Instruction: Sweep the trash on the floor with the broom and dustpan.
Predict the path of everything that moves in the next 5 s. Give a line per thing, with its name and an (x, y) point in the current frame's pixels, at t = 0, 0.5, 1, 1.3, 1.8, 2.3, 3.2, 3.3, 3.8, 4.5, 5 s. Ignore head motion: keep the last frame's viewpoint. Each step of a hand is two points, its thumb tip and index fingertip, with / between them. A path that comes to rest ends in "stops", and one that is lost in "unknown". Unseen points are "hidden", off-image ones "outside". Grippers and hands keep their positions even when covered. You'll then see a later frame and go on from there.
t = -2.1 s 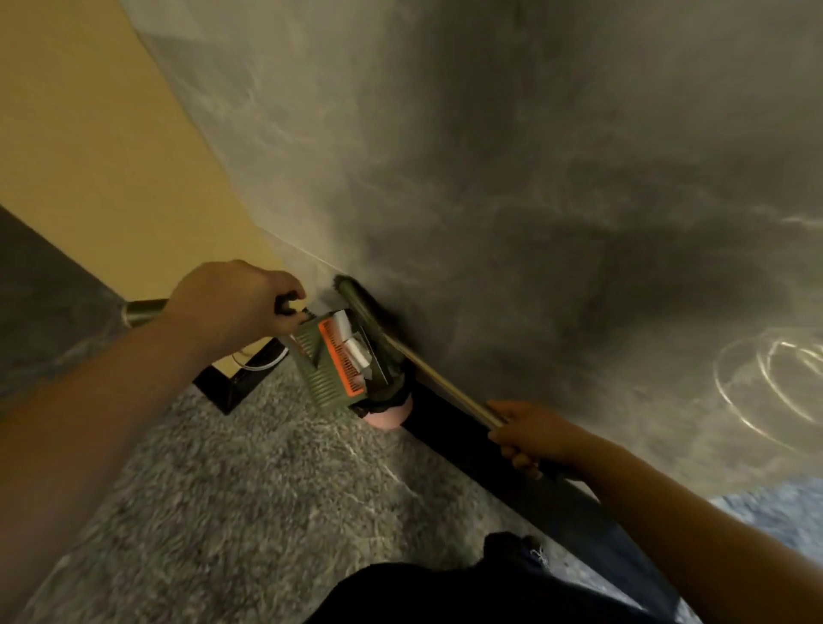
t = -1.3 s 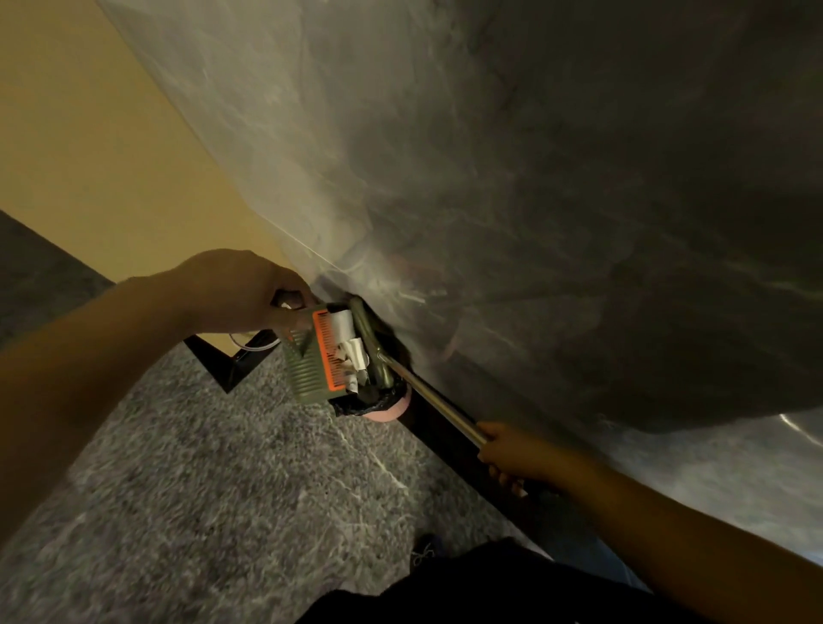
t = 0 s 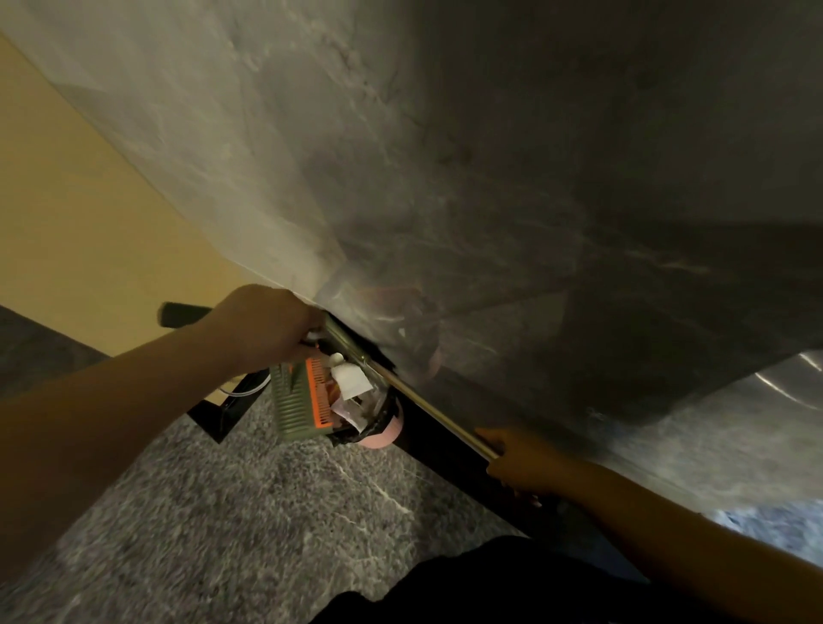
green dustpan with orange comb: (309, 396) (308, 391) (303, 395) (297, 389) (310, 390) (310, 388) (295, 382) (290, 384) (262, 459) (204, 537) (192, 559)
green broom with metal handle: (393, 382) (392, 381) (388, 376) (386, 374) (397, 378) (400, 373) (396, 374) (390, 374) (367, 404) (345, 442) (339, 439)
bunch of white waste paper: (351, 390) (353, 390) (347, 394) (349, 394) (360, 401) (370, 398) (359, 402) stops
left hand: (320, 349)/(309, 331) (315, 347)/(313, 326) (319, 348)/(312, 330) (309, 331)/(306, 312) (345, 337)/(339, 320) (343, 337)/(334, 320) (324, 318)/(314, 299) (314, 319)/(305, 297) (231, 402)/(214, 378) (127, 504)/(107, 469) (108, 515)/(81, 496)
right hand: (491, 464)/(466, 433) (489, 464)/(463, 432) (486, 456)/(461, 432) (488, 451)/(459, 434) (491, 451)/(462, 431) (494, 449)/(469, 422) (494, 451)/(464, 428) (491, 456)/(460, 433) (460, 483)/(438, 451) (410, 519)/(406, 483) (414, 532)/(411, 489)

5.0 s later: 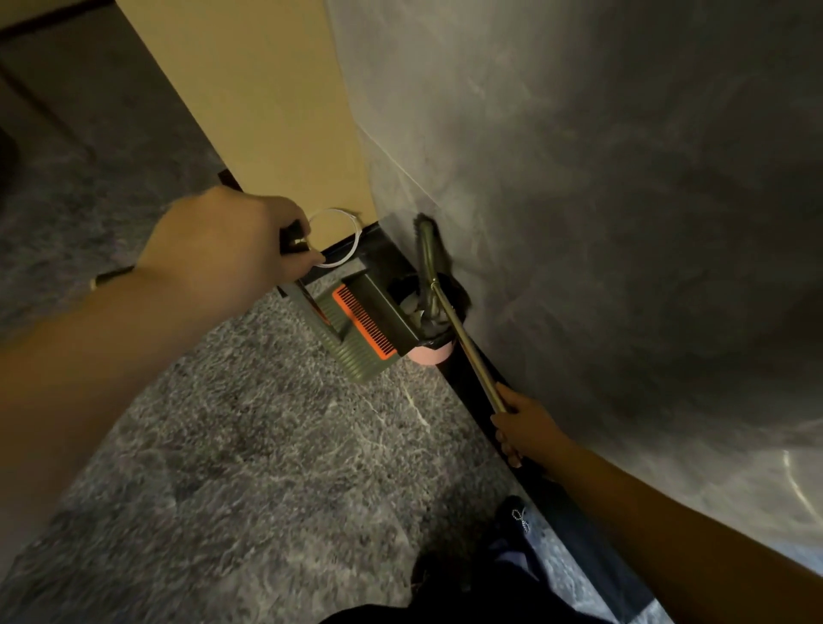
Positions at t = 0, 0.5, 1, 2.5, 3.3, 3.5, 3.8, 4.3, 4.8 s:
green dustpan with orange comb: (356, 323) (251, 428) outside hidden hidden hidden hidden hidden hidden
green broom with metal handle: (450, 311) (377, 334) (303, 424) hidden hidden hidden hidden hidden hidden
left hand: (313, 251)/(292, 226) (196, 356)/(163, 346) outside unknown
right hand: (492, 415)/(497, 383) (448, 432)/(428, 415) (414, 484)/(391, 465) unknown

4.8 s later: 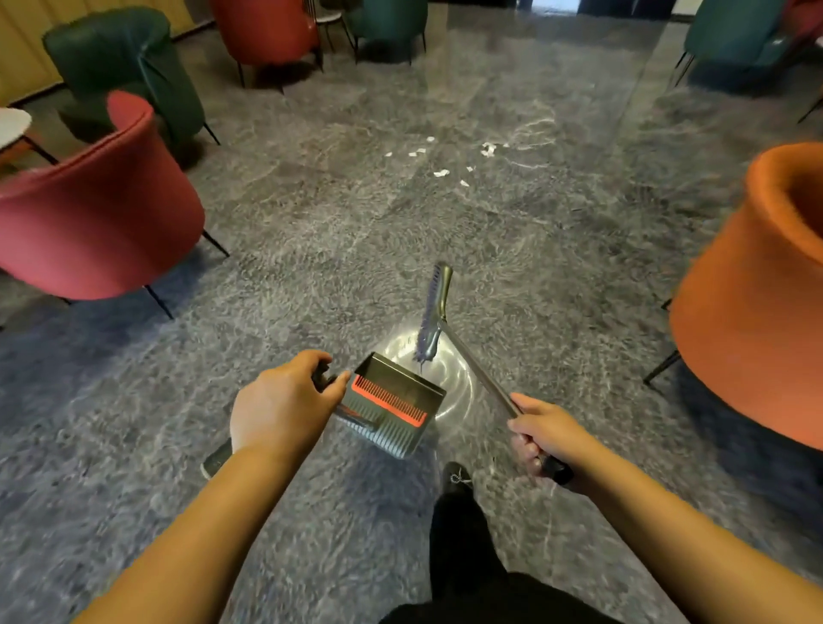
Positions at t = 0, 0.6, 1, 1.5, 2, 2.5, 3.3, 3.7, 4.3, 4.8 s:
green dustpan with orange comb: (388, 405) (378, 169) (368, 107) (370, 57) (349, 38) (354, 20) (348, 17) (359, 22) (396, 21) (421, 21)
green broom with metal handle: (457, 344) (423, 163) (408, 107) (399, 63) (378, 48) (376, 37) (371, 41) (377, 52) (416, 57) (446, 54)
left hand: (347, 366)/(328, 350) (344, 142)/(332, 140) (345, 86)/(337, 85) (349, 44)/(340, 44) (334, 25)/(328, 25) (338, 10)/(331, 12) (337, 12)/(331, 14) (349, 21)/(344, 20) (388, 18)/(384, 20) (413, 19)/(410, 20)
right hand: (510, 418)/(504, 385) (455, 200)/(452, 191) (428, 135)/(430, 132) (420, 84)/(420, 84) (395, 60)/(396, 63) (392, 45)/(393, 49) (382, 46)/(383, 51) (390, 60)/(388, 57) (429, 58)/(430, 65) (454, 55)/(456, 63)

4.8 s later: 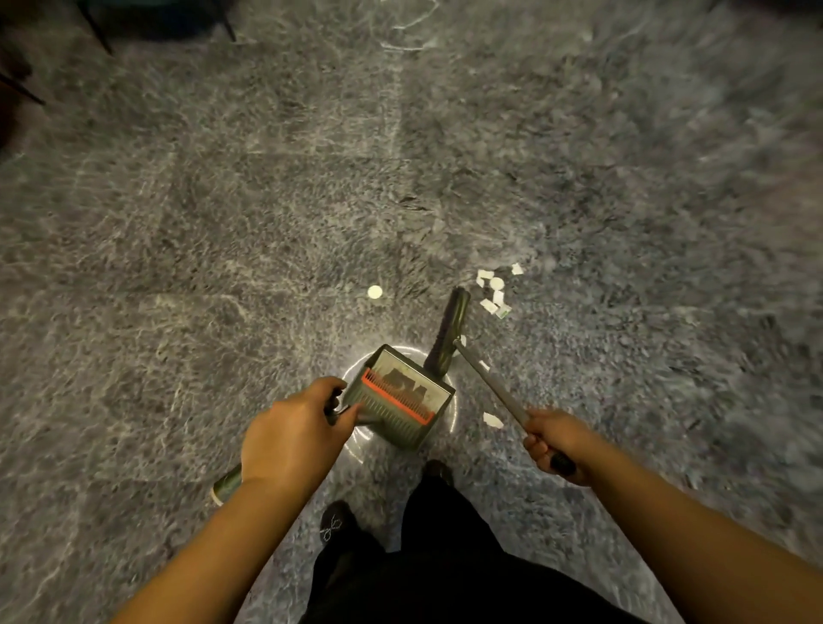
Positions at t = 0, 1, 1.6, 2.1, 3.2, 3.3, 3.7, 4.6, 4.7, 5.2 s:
green dustpan with orange comb: (399, 398) (271, 264) (359, 266) (446, 312) (540, 215) (550, 216) (571, 252) (523, 454) (525, 478) (522, 571)
green broom with metal handle: (469, 358) (352, 253) (446, 290) (511, 300) (607, 209) (600, 208) (592, 244) (570, 399) (574, 407) (577, 445)
small white paper scraps: (494, 293) (494, 293) (472, 313) (504, 324) (592, 229) (592, 229) (611, 243) (583, 411) (593, 427) (592, 488)
left hand: (363, 404)/(343, 383) (238, 262)/(226, 242) (333, 264)/(328, 244) (408, 293)/(394, 268) (511, 233)/(488, 216) (520, 235)/(495, 219) (531, 257)/(504, 243) (471, 468)/(441, 442) (474, 494)/(445, 466) (470, 561)/(442, 535)
right hand: (530, 428)/(523, 413) (385, 311)/(382, 301) (469, 359)/(464, 352) (542, 389)/(535, 376) (643, 256)/(630, 258) (650, 253)/(634, 255) (662, 289)/(637, 282) (649, 470)/(622, 448) (654, 476)/(626, 455) (664, 513)/(632, 488)

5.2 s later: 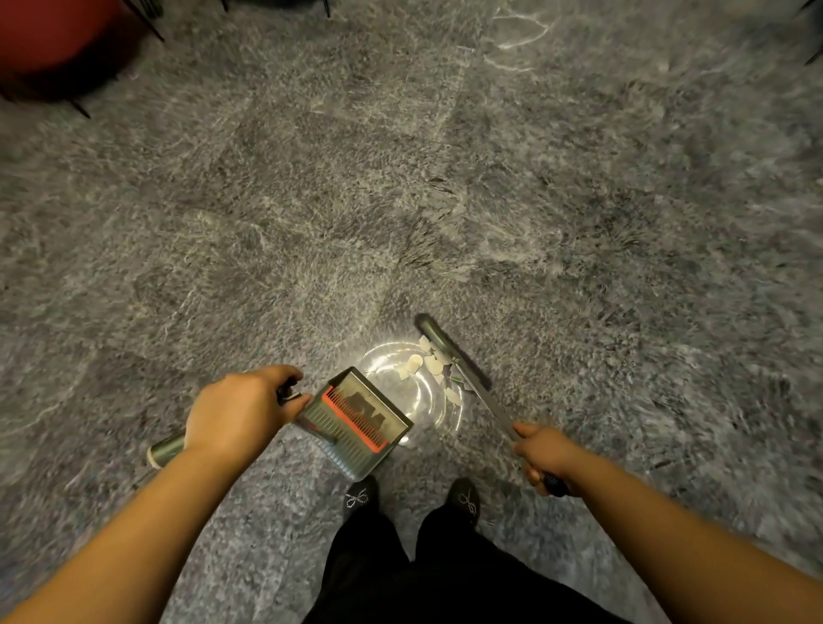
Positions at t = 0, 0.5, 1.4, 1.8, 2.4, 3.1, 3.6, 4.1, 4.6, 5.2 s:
green dustpan with orange comb: (354, 423) (320, 412) (292, 438) (277, 431) (274, 419) (276, 418) (274, 416) (268, 417) (265, 416) (249, 413)
green broom with metal handle: (465, 371) (419, 389) (344, 429) (377, 389) (364, 382) (350, 375) (333, 391) (345, 376) (331, 369) (306, 381)
small white paper scraps: (431, 368) (371, 380) (294, 426) (292, 411) (282, 398) (270, 404) (268, 397) (263, 397) (256, 398) (244, 398)
left hand: (309, 394)/(296, 371) (319, 354)/(311, 328) (279, 392)/(273, 367) (260, 389)/(253, 364) (250, 391)/(243, 370) (257, 391)/(250, 369) (256, 387)/(249, 369) (251, 393)/(244, 378) (241, 397)/(232, 382) (231, 385)/(220, 369)
right hand: (519, 444)/(506, 424) (458, 469)/(455, 442) (414, 518)/(410, 479) (415, 479)/(410, 459) (398, 472)/(391, 451) (397, 464)/(400, 437) (379, 464)/(376, 442) (380, 452)/(377, 433) (373, 449)/(378, 425) (356, 448)/(355, 427)

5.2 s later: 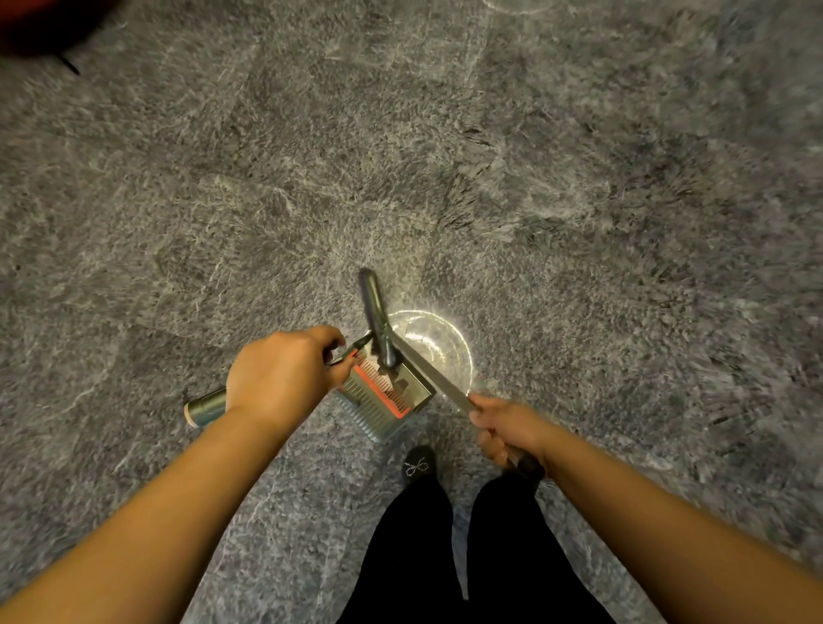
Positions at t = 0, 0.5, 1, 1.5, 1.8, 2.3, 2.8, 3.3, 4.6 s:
green dustpan with orange comb: (379, 389) (377, 389) (381, 390) (374, 400) (363, 403) (352, 409) (346, 410) (303, 429) (449, 487)
green broom with metal handle: (408, 351) (447, 317) (436, 362) (429, 352) (442, 334) (378, 357) (411, 324) (410, 343) (559, 412)
small white paper scraps: (379, 372) (380, 371) (384, 376) (377, 384) (363, 387) (353, 394) (350, 396) (307, 415) (455, 464)
left hand: (357, 358)/(339, 341) (351, 358)/(335, 336) (367, 363)/(355, 341) (350, 374)/(338, 350) (335, 377)/(320, 358) (326, 375)/(312, 357) (307, 388)/(290, 369) (251, 414)/(234, 390) (375, 470)/(349, 428)
right hand: (476, 420)/(464, 398) (512, 408)/(508, 380) (490, 442)/(477, 419) (501, 440)/(490, 413) (496, 412)/(493, 387) (449, 419)/(437, 400) (481, 402)/(477, 374) (464, 409)/(456, 385) (637, 566)/(627, 506)

